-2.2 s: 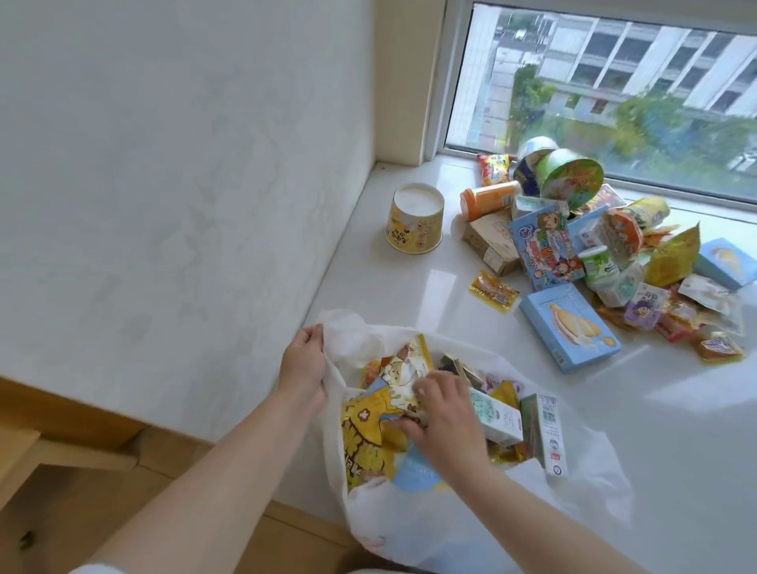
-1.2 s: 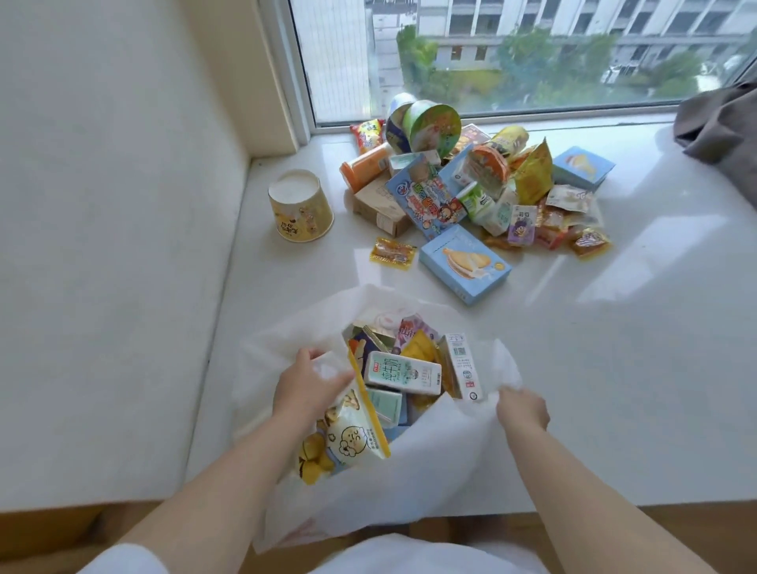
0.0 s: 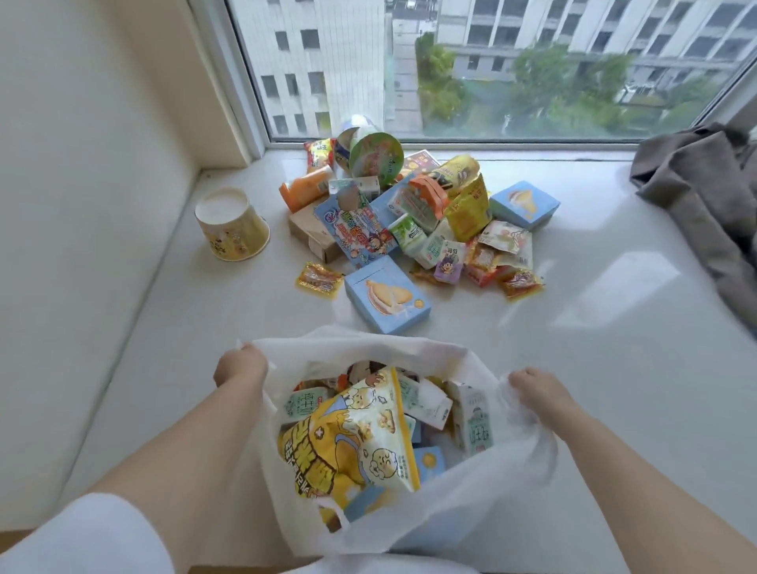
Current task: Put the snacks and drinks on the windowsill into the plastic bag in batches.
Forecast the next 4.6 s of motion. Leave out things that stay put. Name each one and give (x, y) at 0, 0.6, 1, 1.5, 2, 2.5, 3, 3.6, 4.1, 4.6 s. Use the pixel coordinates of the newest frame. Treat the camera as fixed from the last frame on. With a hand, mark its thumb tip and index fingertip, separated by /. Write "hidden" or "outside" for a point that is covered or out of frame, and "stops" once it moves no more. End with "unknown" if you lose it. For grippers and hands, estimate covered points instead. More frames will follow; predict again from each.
white plastic bag: (396, 450) (385, 437) (385, 437) (385, 437) (385, 437) (385, 437) (385, 437) (385, 437) (385, 437) (385, 423)
light blue Yuogee biscuit box: (387, 296) (387, 296) (383, 296) (378, 309) (427, 291) (429, 295) (453, 275) (488, 322) (458, 325) (356, 381)
small amber snack packet: (319, 279) (319, 279) (329, 279) (329, 288) (353, 244) (353, 245) (345, 242) (373, 354) hidden hidden
blue cartoon candy box: (356, 226) (356, 226) (356, 226) (356, 226) (358, 232) (360, 238) (354, 238) (389, 331) (364, 376) (367, 355)
left hand: (236, 345)/(232, 364) (323, 281)/(320, 278) (319, 281)/(327, 265) (322, 297)/(318, 289) (363, 249)/(355, 252) (365, 253)/(329, 246) (354, 251)/(334, 247) (366, 359)/(366, 327) (341, 360)/(347, 346) (287, 352)/(299, 309)
right hand: (514, 380)/(517, 390) (419, 301)/(426, 292) (385, 289)/(413, 273) (376, 305)/(413, 308) (424, 290)/(443, 285) (430, 290)/(449, 287) (456, 270)/(474, 270) (493, 316)/(515, 320) (465, 326)/(487, 324) (382, 407)/(359, 376)

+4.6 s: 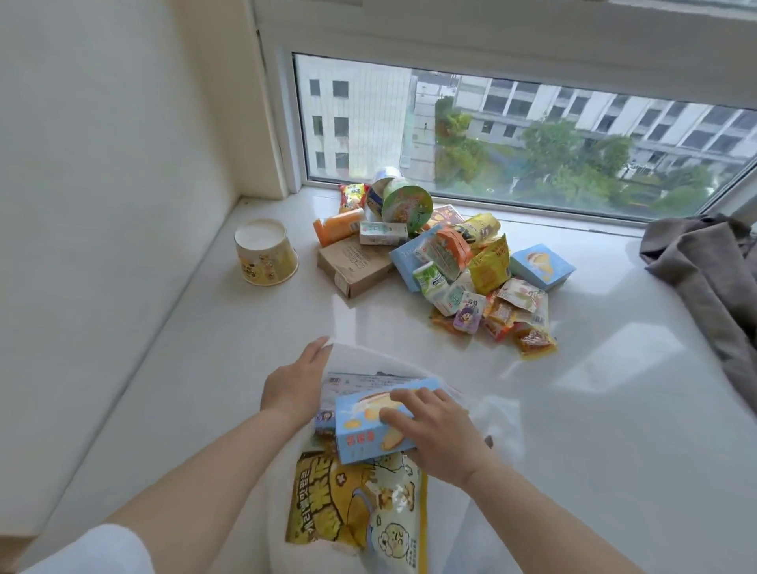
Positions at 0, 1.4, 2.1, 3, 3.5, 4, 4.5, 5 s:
white plastic bag: (390, 467) (390, 484) (379, 487) (385, 454) (395, 472) stops
light blue Yuogee biscuit box: (381, 420) (358, 404) stops
white milk carton and purple drink carton: (461, 304) (461, 304) (461, 304) (461, 304) (461, 304) (461, 311) (463, 319) (460, 324)
bunch of white and amber snack pouches: (522, 308) (522, 308) (522, 308) (522, 308) (522, 308) (515, 304) (513, 319) (509, 324)
left hand: (312, 382)/(328, 341) (336, 356)/(337, 314) (352, 334)/(356, 348) (381, 308)/(377, 294) (467, 309)/(452, 284) (485, 319)/(457, 277) (483, 337)/(460, 295) (480, 331)/(442, 302)
right hand: (402, 449)/(387, 415) (548, 470)/(544, 455) (507, 436)/(519, 445) (524, 361)/(547, 357) (521, 332)/(528, 319) (485, 309)/(518, 288) (496, 320)/(517, 305) (493, 326)/(512, 308)

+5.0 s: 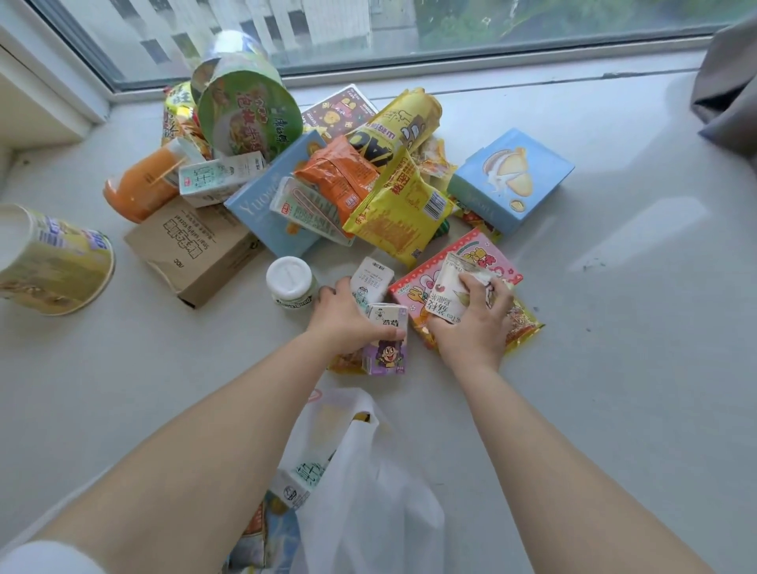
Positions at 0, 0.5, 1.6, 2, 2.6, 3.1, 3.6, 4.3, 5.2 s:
white plastic bag: (343, 491) (343, 491) (343, 491) (343, 491) (343, 491) (343, 491) (307, 507) outside outside
white milk carton and purple drink carton: (378, 315) (378, 317) (394, 321) (387, 332) (181, 346) (141, 528) (315, 524) outside outside
bunch of white and amber snack pouches: (459, 296) (467, 311) (473, 341) (472, 368) (346, 450) (277, 546) outside (340, 482) (284, 564)
left hand: (404, 331)/(349, 278) (406, 333)/(343, 294) (417, 326)/(361, 296) (412, 326)/(365, 324) (195, 377)/(136, 324) outside/(54, 529) outside/(250, 522) outside (199, 473)/(231, 444)
right hand: (428, 313)/(460, 274) (454, 327)/(473, 292) (461, 346)/(490, 309) (473, 359)/(496, 325) (322, 448)/(356, 377) outside/(258, 508) outside/(434, 565) (313, 493)/(334, 414) (275, 491)/(294, 474)

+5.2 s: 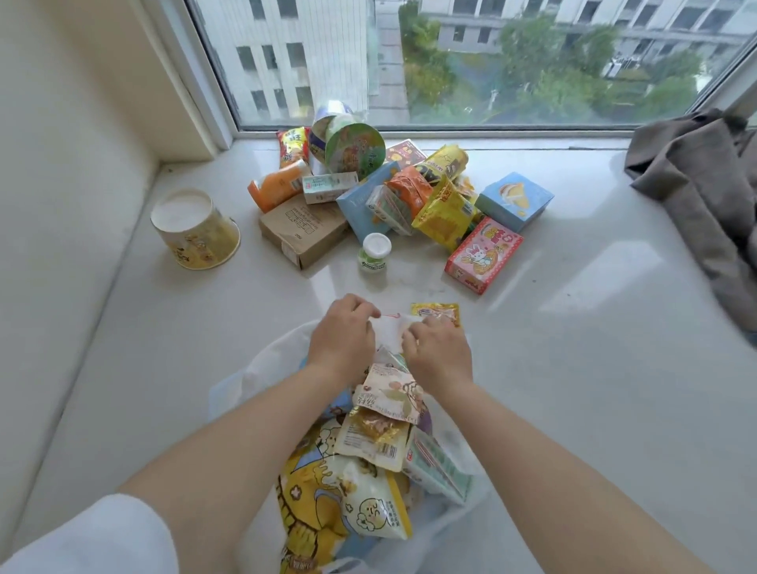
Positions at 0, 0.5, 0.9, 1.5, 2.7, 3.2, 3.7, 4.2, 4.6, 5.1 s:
white plastic bag: (361, 438) (368, 415) stops
green and white gum bottle: (375, 252) (375, 252) (376, 250) (412, 201) (421, 174) (422, 181) (423, 183) (422, 182) (407, 238) (352, 420)
orange snack bag: (409, 187) (409, 187) (409, 187) (424, 176) (411, 147) (412, 147) (413, 149) (418, 145) (403, 191) (345, 380)
small amber snack packet: (435, 312) (435, 312) (421, 313) (438, 213) (466, 162) (453, 178) (454, 183) (479, 187) (485, 252) (462, 352)
yellow snack bag with barcode: (446, 214) (446, 214) (446, 214) (444, 214) (466, 183) (461, 207) (460, 210) (463, 218) (456, 286) (437, 390)
small yellow and orange snack packets: (466, 188) (466, 188) (466, 188) (466, 188) hidden (462, 175) (463, 181) (492, 178) (490, 234) (488, 326)
left hand: (365, 318)/(376, 310) (374, 269)/(383, 239) (391, 261)/(387, 242) (430, 194)/(408, 176) (428, 160)/(406, 168) (426, 171)/(408, 173) (428, 176)/(407, 174) (428, 176)/(407, 173) (417, 227)/(386, 229) (365, 403)/(337, 384)
right hand: (405, 332)/(405, 337) (445, 307)/(433, 287) (433, 304)/(434, 305) (434, 215)/(452, 181) (466, 156)/(474, 164) (465, 173)/(463, 174) (467, 178)/(470, 189) (483, 182)/(484, 195) (478, 253)/(479, 267) (469, 343)/(474, 366)

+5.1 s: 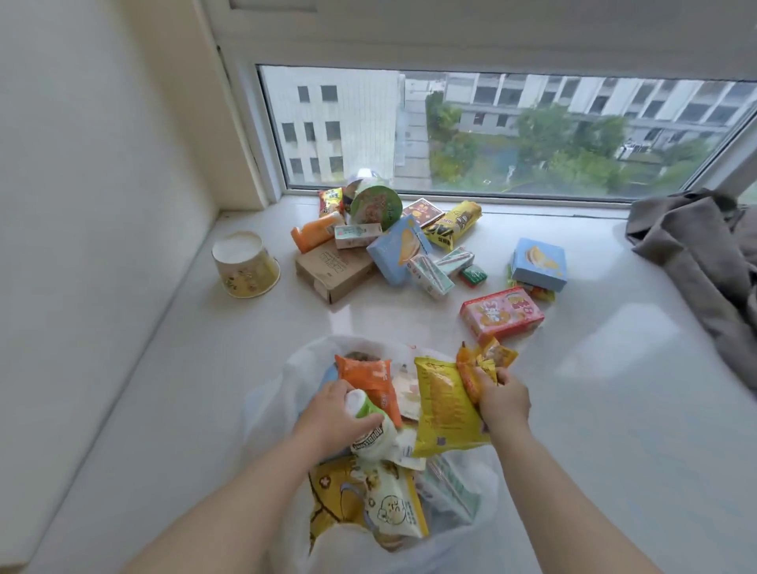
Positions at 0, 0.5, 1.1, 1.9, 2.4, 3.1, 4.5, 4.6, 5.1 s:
white plastic bag: (373, 462) (373, 462) (389, 466) (380, 466) (380, 464) (372, 468) (384, 445) (384, 448) (385, 453)
bunch of white and amber snack pouches: (406, 396) (406, 396) (406, 396) (406, 396) (406, 396) (396, 384) (407, 403) stops
green and white gum bottle: (370, 426) (341, 478) (270, 533) (270, 533) (270, 533) hidden hidden hidden hidden
orange snack bag: (369, 381) (355, 395) stops
small amber snack packet: (470, 373) (401, 419) (377, 405) (314, 461) (330, 458) (323, 512) stops
yellow snack bag with barcode: (447, 407) (392, 456) (366, 442) (320, 507) (335, 516) (383, 521) stops
small yellow and orange snack packets: (494, 355) (424, 381) (408, 371) (380, 427) (368, 410) hidden hidden hidden hidden
left hand: (382, 412)/(358, 396) (346, 428)/(329, 410) (278, 406)/(279, 407) (233, 421)/(242, 410) (256, 397)/(269, 409) (340, 357)/(322, 329) (319, 331)/(281, 309) (325, 333)/(290, 311) (364, 313)/(375, 293)
right hand: (477, 366)/(480, 388) (412, 400)/(425, 396) (395, 389)/(403, 390) (332, 436)/(342, 426) (342, 439)/(350, 435) (405, 395)/(409, 386) (492, 379)/(511, 371) (488, 377)/(503, 363) (452, 344)/(465, 332)

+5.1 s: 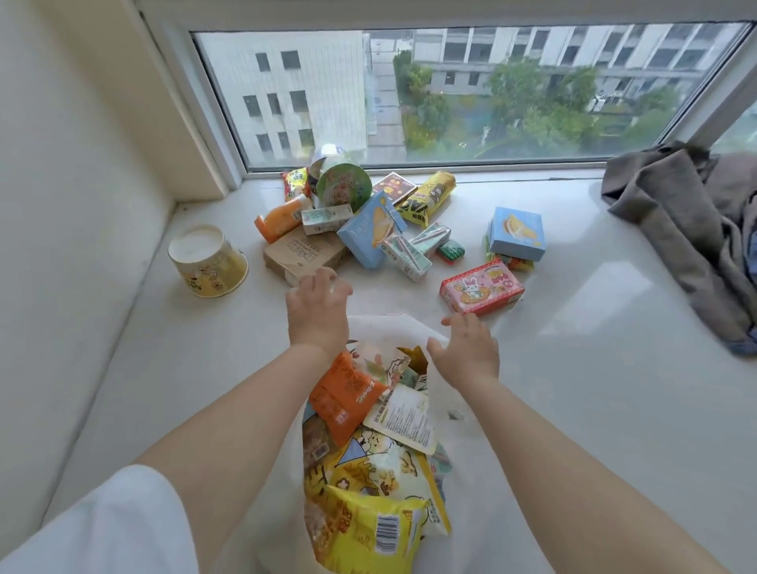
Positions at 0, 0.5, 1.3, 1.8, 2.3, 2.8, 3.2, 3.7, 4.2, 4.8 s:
pink bunny snack box: (481, 289) (481, 281) (476, 283) (476, 283) (474, 284) (481, 285) (474, 299) (500, 313) (461, 363) (438, 427)
small green striped tin: (451, 251) (451, 251) (451, 251) (452, 250) (471, 286) (467, 287) (474, 287) (503, 285) (470, 319) (450, 380)
pair of mint and white milk cartons with straws: (415, 250) (415, 250) (428, 248) (427, 246) (415, 260) (417, 258) (409, 256) (425, 252) (364, 370) (341, 384)
left hand: (336, 308)/(346, 285) (398, 263)/(406, 248) (447, 262)/(426, 251) (438, 270)/(428, 253) (429, 280)/(417, 266) (432, 282)/(418, 265) (428, 281)/(410, 265) (461, 283)/(432, 266) (392, 418)/(367, 369) (362, 442)/(348, 388)
right hand: (431, 332)/(444, 317) (453, 275)/(458, 265) (457, 267)/(470, 265) (445, 256)/(463, 247) (462, 299)/(479, 277) (462, 313)/(451, 264) (453, 299)/(473, 267) (466, 303)/(503, 256) (422, 340)/(465, 284) (404, 398)/(446, 361)

